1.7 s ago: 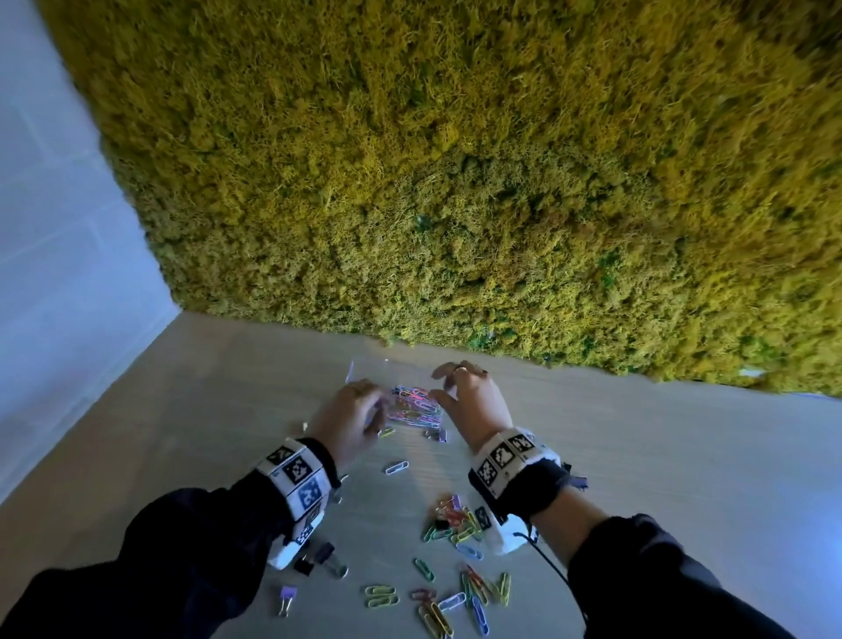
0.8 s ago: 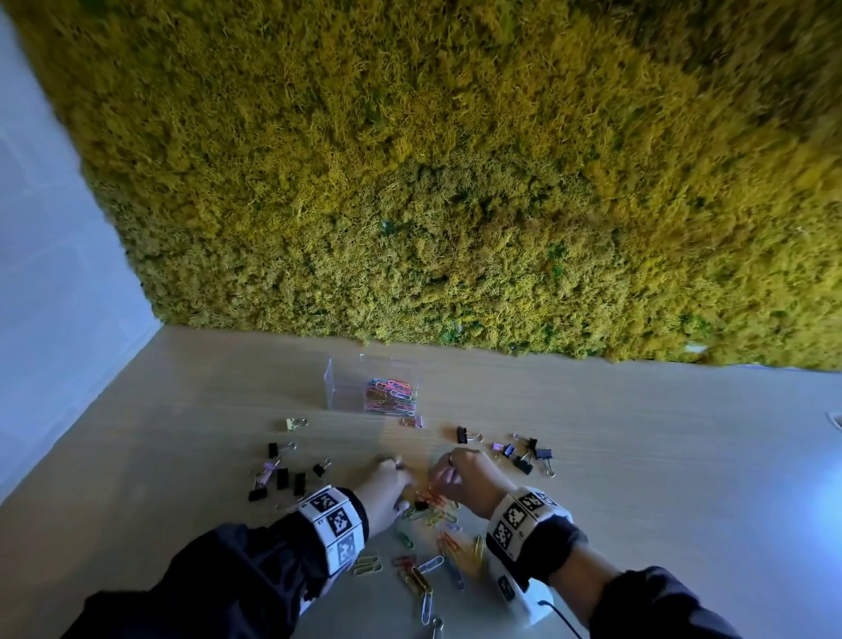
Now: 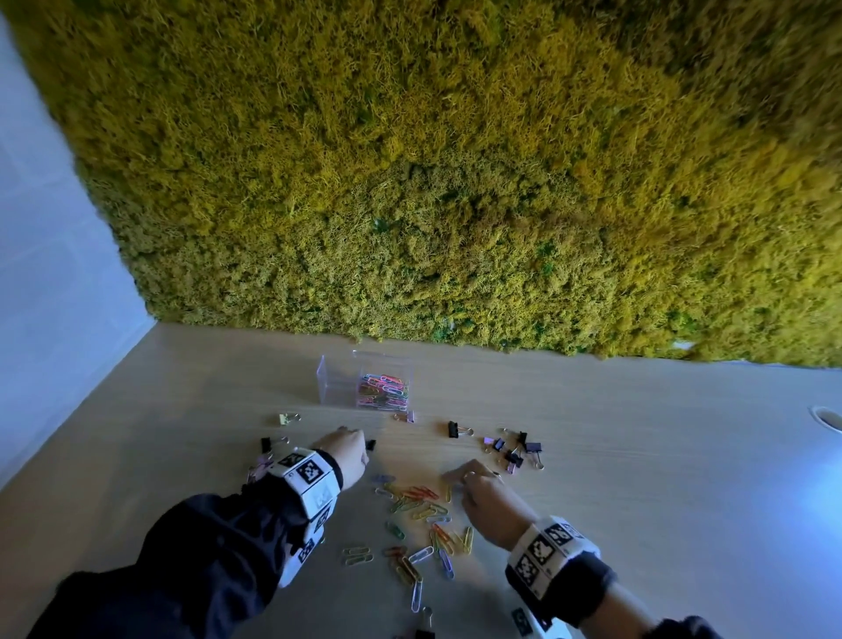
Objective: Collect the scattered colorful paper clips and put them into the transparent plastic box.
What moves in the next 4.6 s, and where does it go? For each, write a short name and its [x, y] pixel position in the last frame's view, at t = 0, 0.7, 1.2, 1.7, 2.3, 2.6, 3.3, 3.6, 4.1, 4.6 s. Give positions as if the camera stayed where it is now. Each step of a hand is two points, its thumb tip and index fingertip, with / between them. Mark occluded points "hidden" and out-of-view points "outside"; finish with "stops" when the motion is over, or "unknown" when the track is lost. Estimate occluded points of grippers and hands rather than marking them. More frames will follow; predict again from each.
bunch of colorful paper clips: [421, 527] [414, 542] [405, 545] [415, 542] [415, 547] [418, 552] [398, 532] [398, 505] [405, 362] [379, 387]
left hand: [363, 448]/[363, 449] [381, 533]/[391, 507] [383, 519]/[408, 481] [380, 517]/[407, 486] [393, 538]/[395, 506] [410, 621]/[397, 600] [375, 530]/[383, 509] [380, 497]/[375, 495] [374, 350]/[374, 348] [346, 388]/[363, 351]
right hand: [466, 487]/[449, 478] [432, 546]/[444, 550] outside/[411, 606] [461, 536]/[461, 541] [474, 553]/[468, 530] [439, 565]/[433, 540] [408, 548]/[400, 532] [413, 506]/[408, 498] [401, 349]/[399, 345] [400, 373]/[397, 370]

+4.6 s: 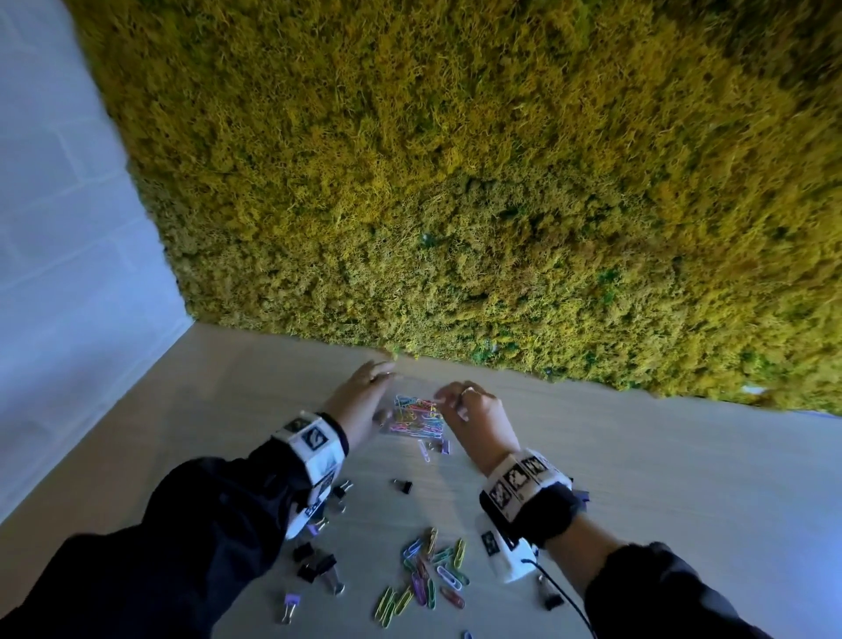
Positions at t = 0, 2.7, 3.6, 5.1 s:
left hand: [381, 413]/[402, 374] [380, 564]/[387, 556] [391, 389]/[406, 376] [422, 557]/[428, 558]
right hand: [441, 404]/[437, 398] [428, 387]/[430, 378] [441, 443]/[434, 456] [449, 575]/[448, 585]

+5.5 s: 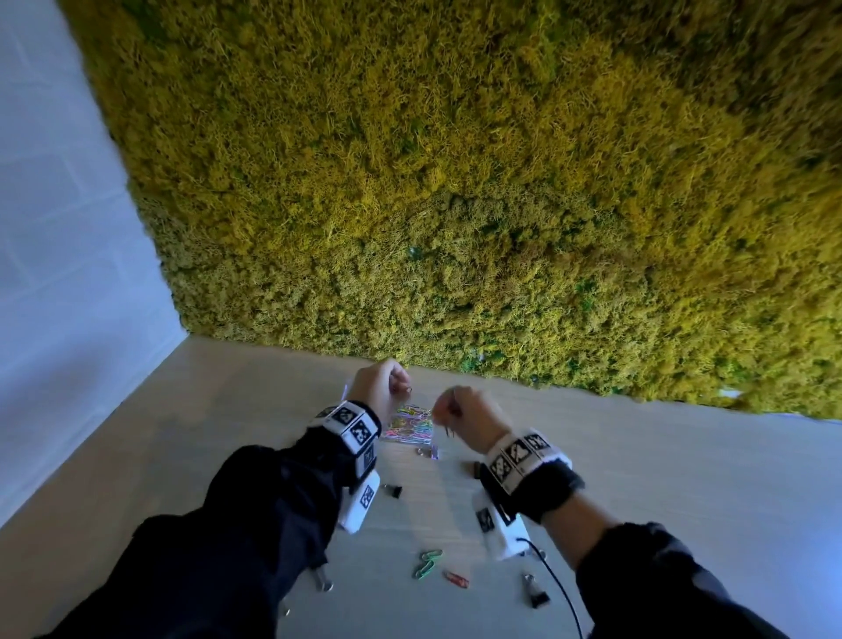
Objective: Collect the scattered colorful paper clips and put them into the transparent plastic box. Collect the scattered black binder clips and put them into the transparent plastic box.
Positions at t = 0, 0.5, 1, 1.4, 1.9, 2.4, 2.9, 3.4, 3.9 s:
few green paper clips: [426, 564] [426, 564] [434, 565] [411, 418] hidden hidden hidden hidden hidden
red paper clip: [455, 578] [455, 578] [454, 589] [458, 445] hidden hidden hidden hidden hidden
handful of black binder clips: [304, 514] [304, 514] [304, 514] [304, 514] [304, 514] [304, 514] [304, 514] [350, 534] [362, 530]
handful of black binder clips: [542, 498] [542, 498] [542, 498] [542, 498] [542, 498] [542, 498] [542, 498] [451, 539] [457, 526]
left hand: [404, 385]/[404, 381] [420, 454]/[419, 440] [428, 558]/[431, 549] [405, 420]/[412, 406] [318, 403]/[308, 384] [300, 496]/[295, 468] [333, 475]/[317, 442] [359, 534]/[369, 496] [344, 418]/[368, 402]
right hand: [435, 412]/[434, 419] [444, 438]/[440, 446] [460, 588]/[460, 587] [451, 437]/[451, 447] [529, 419]/[525, 416] [532, 499]/[530, 485] [490, 469]/[495, 458] [433, 575]/[423, 540] [424, 628]/[443, 621]

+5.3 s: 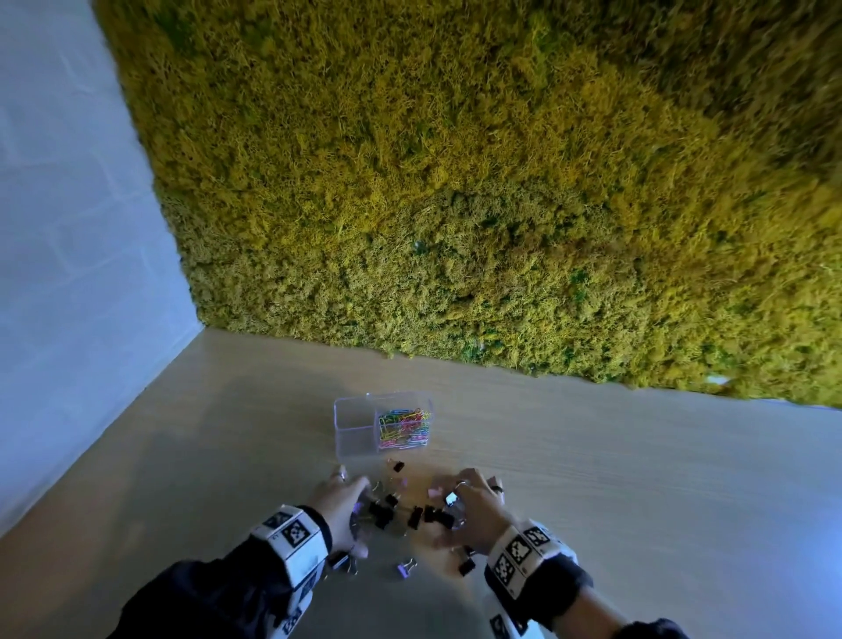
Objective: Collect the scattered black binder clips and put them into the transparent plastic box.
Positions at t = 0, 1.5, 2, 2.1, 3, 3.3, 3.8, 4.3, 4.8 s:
handful of black binder clips: [363, 509] [342, 452] [340, 431] hidden hidden hidden hidden [354, 437] [354, 437]
handful of black binder clips: [453, 505] [464, 447] [461, 446] [458, 446] [389, 411] [376, 406] [364, 415] [355, 434] [355, 434]
handful of black and purple binder clips: hidden hidden hidden hidden [343, 543] [343, 543] [343, 543] [343, 543] [373, 533]
left hand: [370, 555]/[366, 491] [378, 438]/[365, 435] [335, 406]/[372, 421] unknown
right hand: [419, 559]/[431, 500] [454, 412]/[452, 425] [447, 417]/[451, 428] [443, 419]/[445, 427] [383, 386]/[375, 399] [375, 380]/[363, 400] [364, 357]/[355, 393] [445, 424]/[451, 415] [437, 556]/[444, 516]

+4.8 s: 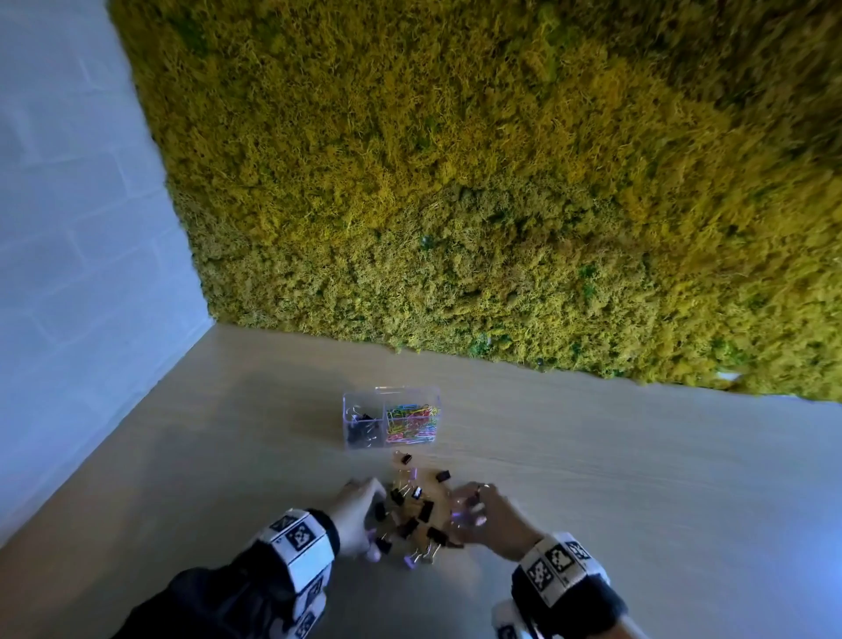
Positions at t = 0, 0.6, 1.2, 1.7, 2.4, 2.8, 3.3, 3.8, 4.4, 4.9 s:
handful of black and purple binder clips: [382, 524] [405, 519] [396, 524] [401, 504] [371, 479] [354, 414] [361, 428] stops
handful of black binder clips: [438, 534] [439, 534] [429, 523] [422, 497] [464, 488] [464, 456] [447, 427] [390, 408] [360, 423] [360, 423]
left hand: [383, 551]/[384, 493] [414, 544]/[402, 481] [397, 541]/[399, 502] [393, 496]/[403, 495] [388, 457]/[404, 460] [355, 394]/[382, 396] [331, 387]/[344, 382] [347, 443]/[358, 403] [351, 440]/[361, 396] [402, 546]/[399, 501]
right hand: [445, 548]/[451, 509] [435, 543]/[451, 466] [413, 564]/[416, 495] [407, 512]/[415, 493] [453, 488]/[458, 473] [455, 427]/[459, 445] [438, 405]/[434, 414] [395, 398]/[386, 399] [412, 381]/[394, 380] [460, 510]/[457, 506]

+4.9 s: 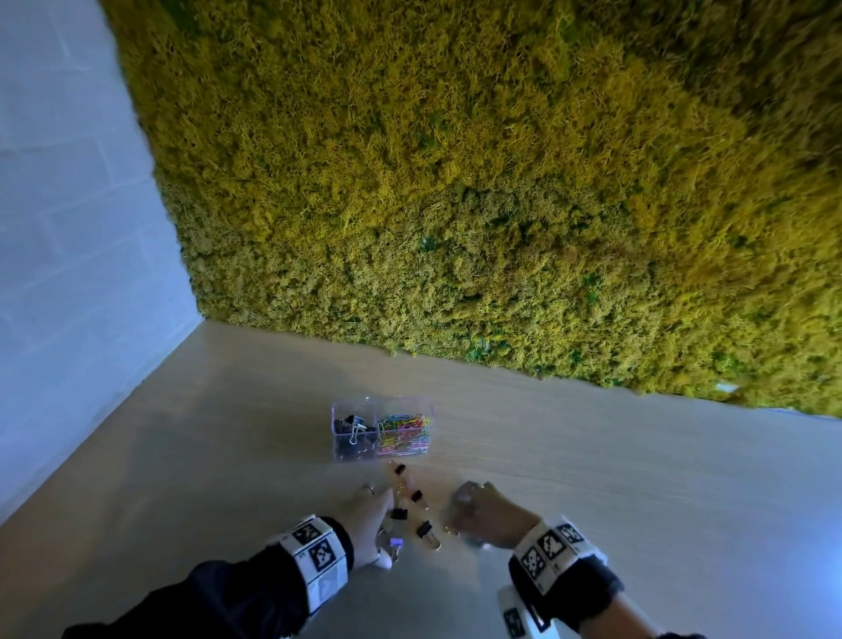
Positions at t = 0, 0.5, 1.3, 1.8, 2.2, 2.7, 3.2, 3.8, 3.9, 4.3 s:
few black binder clips: [420, 511] [424, 532] [425, 509] [442, 484] [462, 464] [464, 452] [454, 452] [443, 451] [439, 445] [391, 425]
black binder clip: hidden hidden hidden [387, 512] [387, 512] [387, 512] [389, 485] [355, 420] [366, 424] hidden
left hand: [394, 561]/[392, 513] [397, 556]/[412, 464] [387, 504]/[398, 500] [380, 448]/[384, 434] [351, 404]/[371, 404] [385, 487]/[401, 496] [393, 482]/[399, 484] [331, 385]/[351, 407] [326, 387]/[343, 406] [353, 444]/[350, 395]
right hand: [455, 523]/[452, 519] [421, 568]/[414, 510] [424, 523]/[413, 493] [430, 502]/[437, 468] [461, 474]/[460, 444] [456, 418]/[456, 433] [414, 501]/[409, 489] [432, 436]/[442, 440] [431, 432]/[439, 437] [390, 401]/[386, 408]

